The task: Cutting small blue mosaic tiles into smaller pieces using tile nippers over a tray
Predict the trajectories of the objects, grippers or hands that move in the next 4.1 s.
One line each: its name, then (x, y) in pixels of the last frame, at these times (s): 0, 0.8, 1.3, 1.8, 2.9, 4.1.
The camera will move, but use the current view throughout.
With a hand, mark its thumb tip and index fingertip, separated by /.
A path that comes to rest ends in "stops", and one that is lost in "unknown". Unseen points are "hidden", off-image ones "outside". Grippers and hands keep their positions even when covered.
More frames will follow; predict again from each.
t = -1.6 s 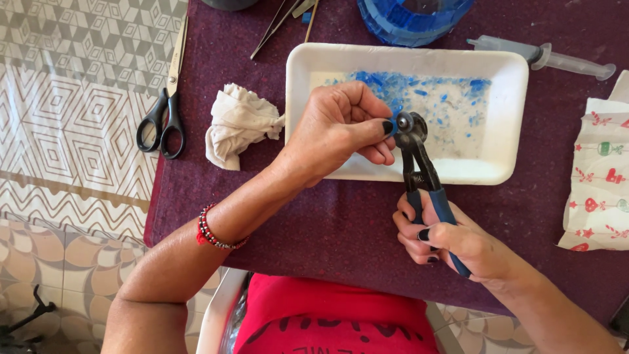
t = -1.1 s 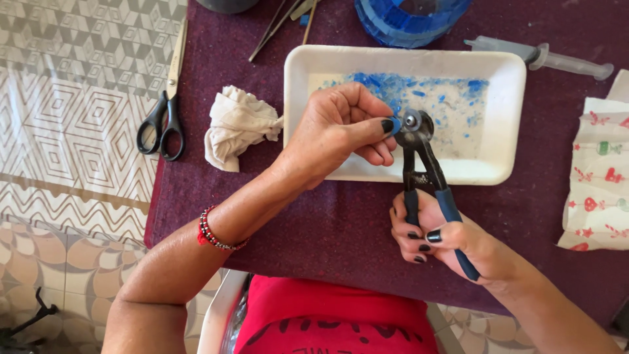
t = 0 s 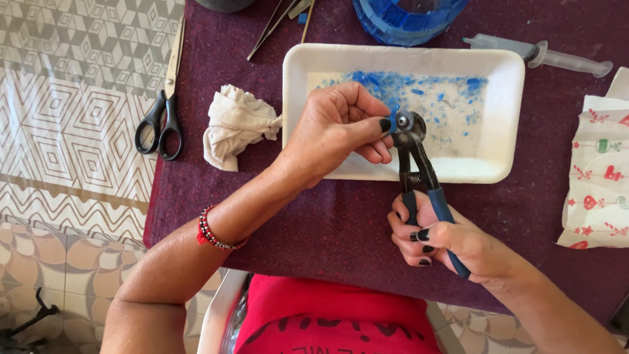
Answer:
black tile nippers with blue handles: (425, 169) (431, 168) (430, 168) (427, 169) (425, 169) (441, 159)
left hand: (388, 125)/(390, 118) (386, 122)/(390, 114) (387, 124)/(393, 116) (388, 124)/(392, 116) (385, 125)/(392, 119) (395, 115)/(386, 105)
right hand: (419, 239)/(394, 217) (421, 242)/(389, 217) (428, 245)/(391, 215) (422, 244)/(395, 217) (422, 244)/(395, 217) (438, 225)/(419, 213)

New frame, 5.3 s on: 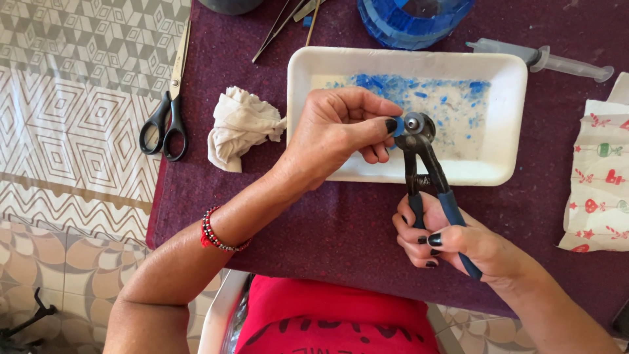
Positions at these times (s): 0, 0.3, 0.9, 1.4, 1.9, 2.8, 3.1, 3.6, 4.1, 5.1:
left hand: (390, 126)/(398, 116) (389, 126)/(398, 114) (390, 125)/(396, 115) (394, 132)/(393, 121) (388, 132)/(392, 121) (392, 120)/(406, 106) (394, 125)/(384, 117) (393, 132)/(383, 123) stops

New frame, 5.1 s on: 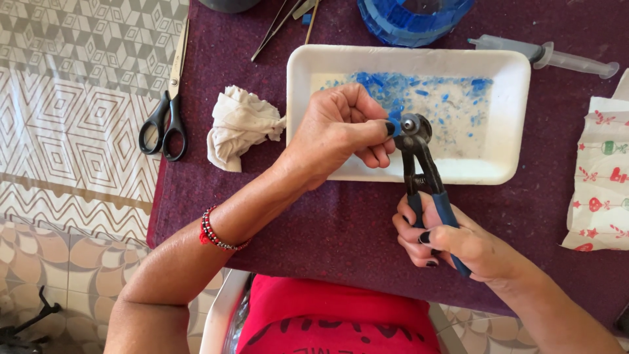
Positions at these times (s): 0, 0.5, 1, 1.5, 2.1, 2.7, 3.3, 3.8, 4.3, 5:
black tile nippers with blue handles: (429, 170) (433, 171) (431, 171) (429, 170) (450, 162) (444, 164) (443, 171) stops
small blue mosaic tile: (395, 127) (395, 126) (395, 126) (395, 125) (386, 93) (383, 79) (401, 124) stops
left hand: (389, 129)/(381, 121) (390, 129)/(380, 120) (389, 129)/(381, 119) (390, 127)/(381, 119) (379, 100)/(394, 77) (363, 78)/(385, 66) (395, 122)/(393, 116) (396, 122)/(391, 116) (395, 123)/(392, 115) (391, 126)/(397, 116)
right hand: (430, 236)/(413, 225) (437, 243)/(405, 226) (433, 241)/(408, 225) (425, 234)/(412, 226) (443, 235)/(425, 217) (440, 238)/(420, 219) (439, 247)/(417, 225) (437, 248)/(417, 226) (430, 235)/(419, 225) (443, 247)/(415, 227)

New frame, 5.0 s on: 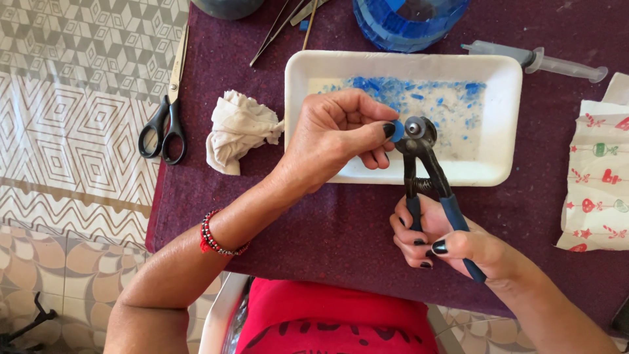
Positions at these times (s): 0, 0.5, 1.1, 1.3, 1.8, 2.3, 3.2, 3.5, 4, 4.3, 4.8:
left hand: (388, 129)/(393, 120) (387, 129)/(392, 122) (387, 131)/(392, 122) (386, 130)/(390, 123) (385, 129)/(391, 120) (387, 129)/(389, 122) (386, 128)/(389, 121) (386, 128)/(389, 121) (384, 130)/(399, 123) (383, 131)/(398, 124) (391, 126)/(405, 98)
right hand: (439, 247)/(412, 228) (434, 248)/(410, 230) (434, 243)/(411, 231) (436, 249)/(410, 229) (433, 244)/(411, 231) (430, 242)/(410, 230) (426, 243)/(415, 228) (431, 243)/(412, 228) (438, 248)/(412, 229) (435, 248)/(412, 230) (434, 243)/(415, 226)

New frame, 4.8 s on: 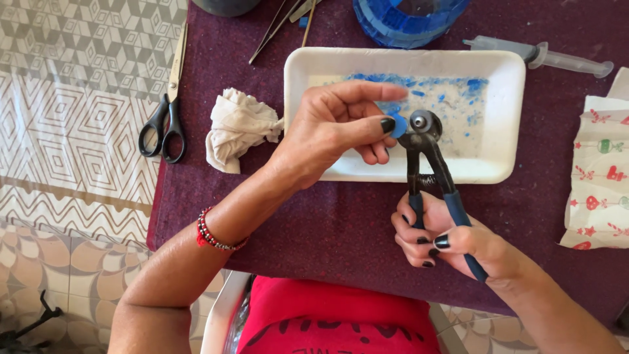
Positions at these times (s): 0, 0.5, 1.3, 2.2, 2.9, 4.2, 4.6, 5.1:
black tile nippers with blue handles: (440, 168) (449, 162) (438, 169) (433, 172) (429, 173) (426, 174) (424, 175) (447, 168)
small blue mosaic tile: (397, 125) (398, 112) (398, 126) (394, 129) (392, 130) (390, 132) (388, 132) (396, 119)
left hand: (391, 123)/(405, 95) (386, 110)/(397, 106) (395, 133)/(391, 122) (391, 134)/(384, 120) (388, 135)/(384, 121) (384, 136)/(382, 124) (381, 139)/(380, 127) (391, 120)/(391, 113)

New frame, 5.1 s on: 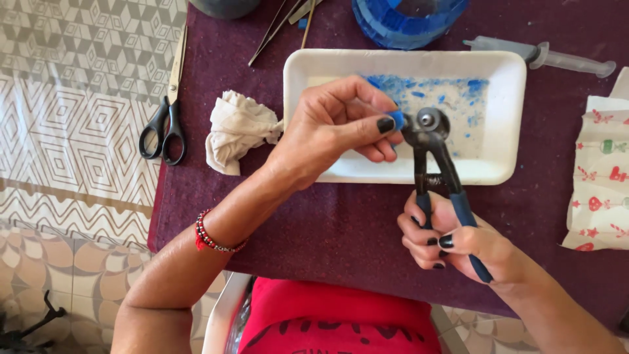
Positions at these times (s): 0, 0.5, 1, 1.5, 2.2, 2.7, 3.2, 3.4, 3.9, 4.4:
black tile nippers with blue handles: (447, 169) (450, 164) (450, 162) (448, 163) (440, 165) (435, 170) (429, 170) stops
left hand: (390, 122)/(390, 114) (390, 125)/(399, 89) (373, 102)/(392, 99) (389, 118)/(395, 101) (388, 120)/(392, 111) (391, 127)/(389, 116) (388, 127)/(385, 120) (389, 127)/(383, 119) (388, 130)/(382, 122) (385, 131)/(385, 123)
right hand: (441, 241)/(425, 226) (443, 236)/(424, 218) (443, 236)/(423, 217) (441, 239)/(422, 217) (438, 239)/(415, 221) (437, 241)/(412, 225) (427, 236)/(412, 224) (424, 236)/(412, 225) (430, 244)/(413, 227) (434, 247)/(414, 228)

